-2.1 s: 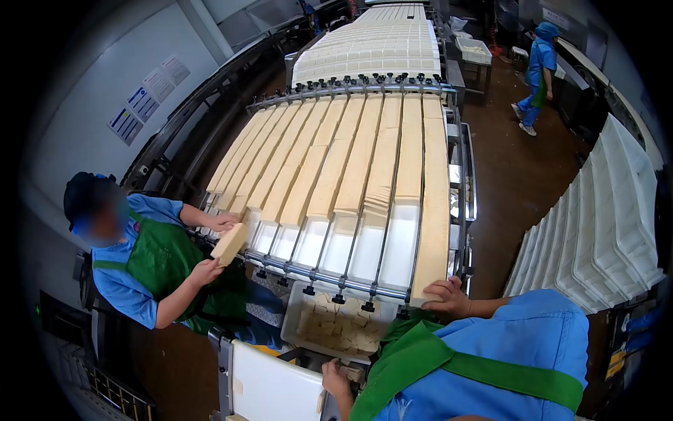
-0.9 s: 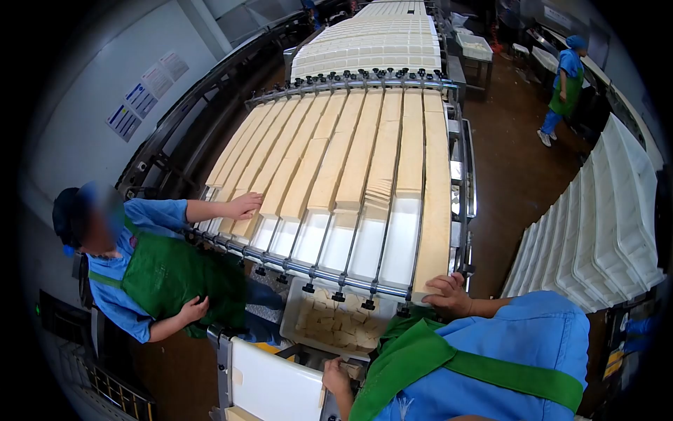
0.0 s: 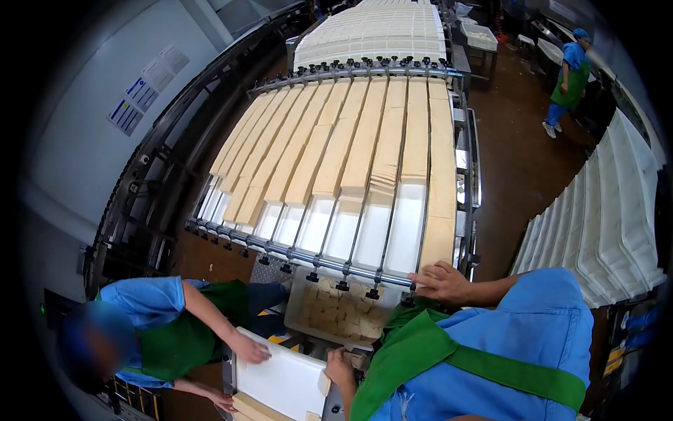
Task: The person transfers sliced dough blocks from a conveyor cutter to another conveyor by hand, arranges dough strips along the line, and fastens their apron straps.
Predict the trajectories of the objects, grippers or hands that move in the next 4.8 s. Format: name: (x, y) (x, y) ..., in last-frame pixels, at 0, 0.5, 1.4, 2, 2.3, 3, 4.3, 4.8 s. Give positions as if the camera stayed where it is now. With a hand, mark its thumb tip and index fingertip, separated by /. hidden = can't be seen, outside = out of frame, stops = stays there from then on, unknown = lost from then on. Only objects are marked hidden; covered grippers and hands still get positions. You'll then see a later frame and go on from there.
long stacked dough strip: hidden hidden outside outside outside (261, 387) (402, 212) (397, 221)
left hand: (341, 356)/(344, 350) (341, 355)/(344, 350) (337, 369)/(335, 364) outside outside (302, 410)/(286, 416) (384, 292)/(378, 266) (337, 334)/(315, 323)
right hand: (429, 293)/(422, 290) (430, 291)/(423, 288) (377, 314)/(368, 314) (285, 400)/(278, 396) (256, 407)/(243, 397) (247, 370)/(241, 345) (394, 269)/(384, 263) (395, 269)/(394, 268)

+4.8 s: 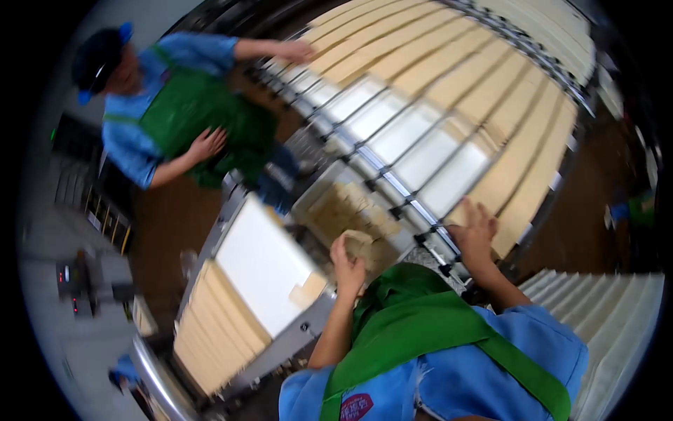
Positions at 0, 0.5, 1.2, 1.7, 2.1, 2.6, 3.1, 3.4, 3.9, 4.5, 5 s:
long stacked dough strip: (224, 318) (224, 318) (236, 308) (233, 308) (235, 304) (275, 264) (379, 219) (440, 197) (461, 174) (469, 162) (469, 162)
small dough offcut: (357, 244) (309, 287) (285, 316) (270, 334) (270, 334) hidden hidden hidden hidden hidden hidden
left hand: (359, 257)/(344, 234) (306, 308)/(307, 302) (249, 349)/(242, 351) (251, 340)/(239, 347) (257, 337)/(241, 344) (279, 314)/(256, 309) (343, 271)/(318, 243) (408, 257)/(389, 215) (437, 227)/(426, 189) (395, 219)/(384, 193) (371, 287)/(368, 266)
right hand: (454, 230)/(453, 228) (385, 250)/(377, 250) (252, 345)/(246, 346) (218, 317)/(210, 306) (201, 296)/(196, 278) (251, 238)/(257, 205) (413, 171)/(447, 163) (472, 141)/(480, 144) (486, 133)/(496, 129) (429, 205)/(432, 176) (320, 256)/(318, 242)

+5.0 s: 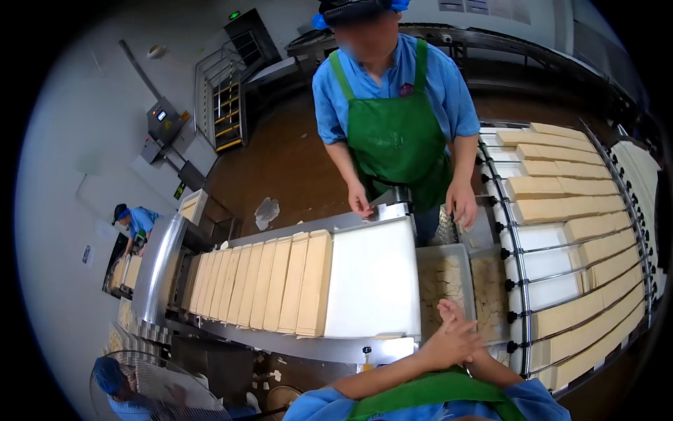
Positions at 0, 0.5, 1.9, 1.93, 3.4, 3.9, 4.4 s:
long stacked dough strip: (293, 282) (293, 282) (293, 282) (293, 282) (362, 269) (493, 287) (551, 291)
left hand: (468, 358)/(481, 341) (424, 346)/(432, 332) (364, 312)/(372, 301) (364, 313)/(371, 301) (346, 320)/(326, 301) (440, 311)/(437, 280) (516, 318)/(526, 291)
right hand: (441, 309)/(444, 298) (408, 324)/(410, 310) (366, 289)/(362, 293) (364, 290)/(360, 293) (364, 245)/(391, 231) (532, 274)/(548, 281) (580, 272)/(584, 281)

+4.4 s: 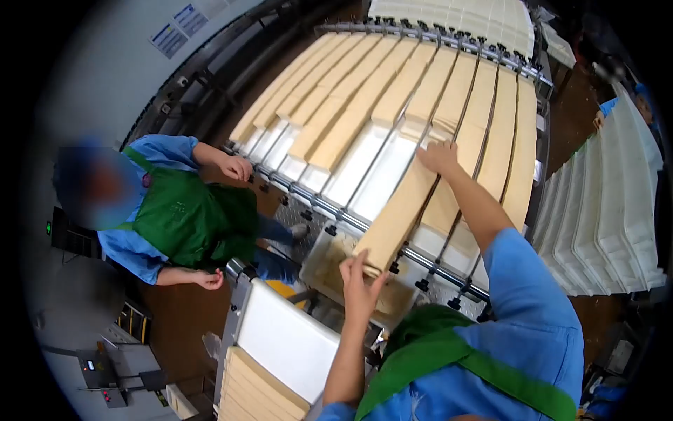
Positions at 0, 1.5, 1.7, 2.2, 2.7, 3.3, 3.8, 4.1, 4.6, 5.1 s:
long stacked dough strip: (400, 210) (417, 176) stops
long stacked dough strip: hidden (252, 404) (256, 395) (250, 391) (251, 384) (268, 366) (299, 290) (349, 219) (376, 177) (380, 171)
left hand: (386, 276)/(366, 252) (301, 378)/(294, 375) (297, 403)/(287, 414) (296, 399)/(281, 408) (297, 396)/(281, 403) (305, 388)/(286, 396) (305, 338)/(272, 335) (332, 272)/(306, 254) (357, 230)/(331, 211) (362, 217)/(351, 199)
right hand: (417, 151)/(432, 148) (340, 295)/(337, 293) (302, 350)/(299, 348) (258, 375)/(246, 363) (233, 364)/(229, 350) (245, 349)/(241, 327) (310, 243)/(334, 220) (380, 159)/(395, 154) (397, 120)/(412, 120) (395, 124)/(408, 111)

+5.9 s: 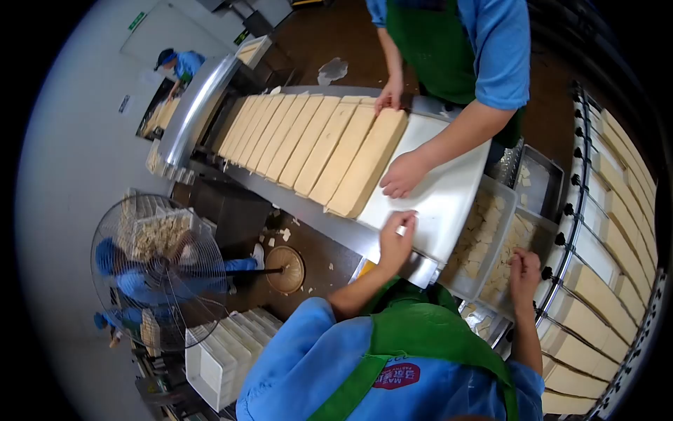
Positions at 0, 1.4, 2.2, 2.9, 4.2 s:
long stacked dough strip: (343, 153) (358, 146) (553, 228) (597, 252) (608, 269)
left hand: (413, 218)/(412, 213) (353, 204)/(333, 185) (496, 225)/(506, 191) (570, 244)/(584, 223) (475, 261)/(485, 250)
right hand: (518, 256)/(517, 250) (372, 116)/(391, 107) (586, 235)/(595, 257) (620, 270)/(615, 279) (561, 267)/(571, 259)

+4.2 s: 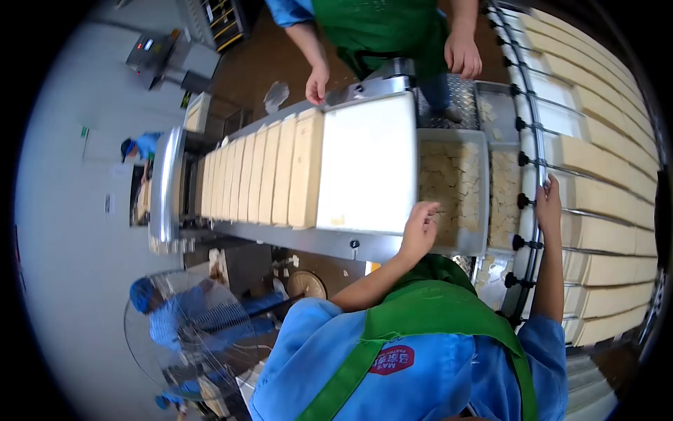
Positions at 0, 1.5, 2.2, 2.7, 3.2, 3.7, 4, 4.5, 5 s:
long stacked dough strip: (284, 171) (283, 172) (284, 172) (325, 168) (401, 153) (523, 348) (535, 356) (553, 356) (559, 354)
left hand: (432, 220)/(437, 205) (300, 216)/(279, 212) (305, 216)/(283, 207) (328, 213)/(310, 192) (366, 200)/(351, 173) (450, 329)/(463, 343) (459, 346)/(467, 362) (484, 348)/(492, 360) (494, 339)/(508, 354)
right hand: (540, 186)/(549, 172) (307, 214)/(301, 208) (282, 137)/(293, 120) (349, 123)/(371, 105) (431, 122)/(473, 123) (565, 331)/(564, 337) (573, 327)/(567, 330) (580, 329)/(582, 332) (604, 287)/(614, 290)

